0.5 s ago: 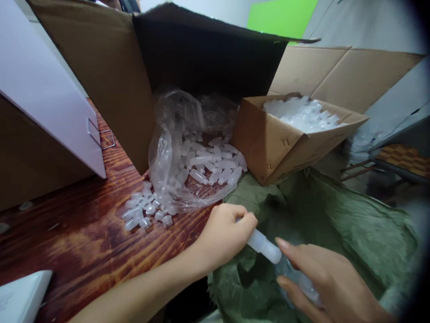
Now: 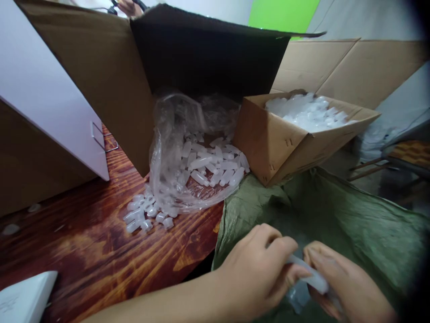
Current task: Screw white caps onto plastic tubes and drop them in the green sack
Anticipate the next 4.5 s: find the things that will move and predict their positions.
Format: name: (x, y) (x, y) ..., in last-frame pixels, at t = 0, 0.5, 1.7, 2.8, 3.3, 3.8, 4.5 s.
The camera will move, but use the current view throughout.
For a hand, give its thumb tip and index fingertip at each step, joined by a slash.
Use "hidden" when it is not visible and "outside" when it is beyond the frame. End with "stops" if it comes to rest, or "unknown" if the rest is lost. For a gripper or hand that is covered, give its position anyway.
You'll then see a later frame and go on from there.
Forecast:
translucent plastic tube: hidden hidden (263, 266) (284, 295) hidden hidden hidden
translucent plastic tube: hidden hidden hidden hidden hidden (235, 180) (280, 278)
white plastic cap: hidden (328, 246) (290, 276) hidden hidden hidden hidden
white plastic cap: hidden hidden hidden hidden hidden (311, 267) (304, 281)
handful of white caps: (332, 291) (345, 285) hidden hidden hidden hidden hidden
left hand: (309, 278)/(298, 249) (200, 186)/(207, 180) (284, 286)/(274, 285) (274, 264)/(290, 260) (211, 182)/(221, 182) (236, 186)/(235, 181) (290, 250)/(277, 283)
right hand: (306, 251)/(312, 279) (324, 252)/(302, 253) (294, 279)/(277, 262) unknown

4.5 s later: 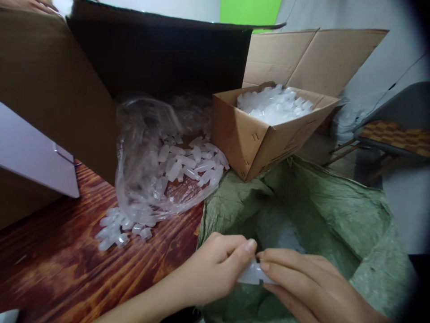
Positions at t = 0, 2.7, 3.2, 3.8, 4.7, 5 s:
translucent plastic tube: hidden hidden (234, 315) outside outside outside
white plastic cap: hidden hidden (252, 296) outside outside outside
left hand: (256, 245)/(248, 278) (176, 183)/(180, 171) (227, 291)/(239, 294) (216, 309)/outside (243, 305)/outside (259, 285)/outside

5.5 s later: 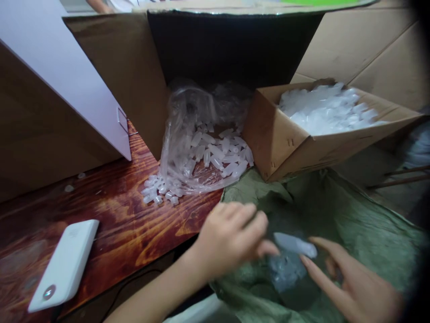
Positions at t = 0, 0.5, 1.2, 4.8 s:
left hand: (276, 250)/(262, 219) (218, 166)/(221, 164) (286, 211)/(267, 232) unknown
right hand: (303, 264)/(307, 249) (301, 248)/(293, 235) (301, 242)/(289, 233) (165, 212)/(175, 208)

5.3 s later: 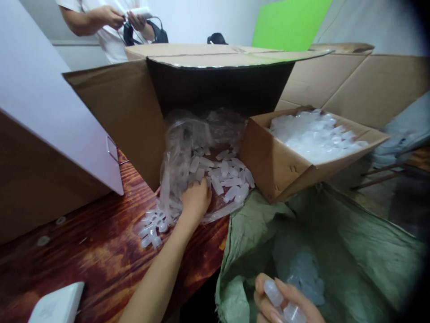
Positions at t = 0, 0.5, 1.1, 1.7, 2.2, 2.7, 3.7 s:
translucent plastic tube: hidden hidden (251, 199) (261, 244) (267, 302) (270, 303) (330, 310)
white plastic cap: hidden (280, 277) (307, 253) (285, 255) outside outside outside
handful of white caps: hidden (306, 308) (328, 297) hidden hidden hidden hidden
left hand: (209, 189)/(204, 185) (210, 191)/(207, 186) (266, 206)/(254, 201) (286, 246)/(273, 246) (289, 310)/(272, 315) (295, 308)/(271, 304) (372, 320)/outside

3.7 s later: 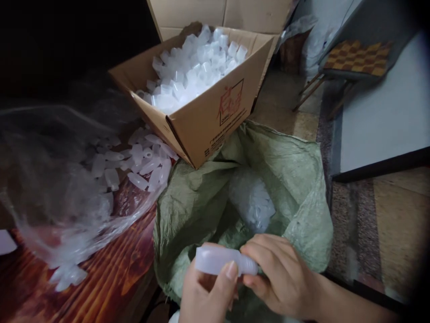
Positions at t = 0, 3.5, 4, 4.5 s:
left hand: (234, 260)/(231, 263) (160, 155)/(165, 154) (166, 160)/(166, 156) (143, 187)/(153, 172)

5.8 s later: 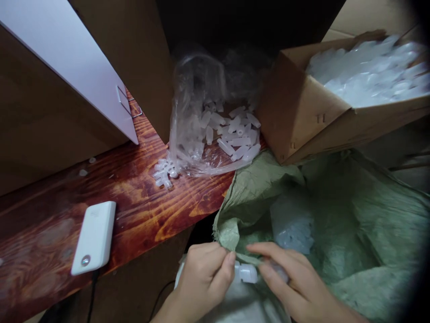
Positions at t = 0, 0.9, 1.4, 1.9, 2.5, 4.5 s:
translucent plastic tube: (235, 271) (270, 259) hidden hidden hidden hidden
translucent plastic tube: hidden hidden hidden (246, 157) (249, 240) hidden
white plastic cap: (249, 274) (288, 265) hidden hidden hidden hidden
handful of white caps: (279, 273) (312, 281) (369, 271) hidden hidden hidden
left hand: (230, 255)/(219, 278) (265, 240)/(252, 261) (245, 152)/(243, 151) (251, 163)/(252, 148) (256, 218)/(248, 239) (230, 153)/(236, 145)
right hand: (263, 268)/(250, 258) (288, 274)/(277, 264) (340, 252)/(340, 255) (331, 245)/(309, 238) (275, 279)/(272, 245) unknown

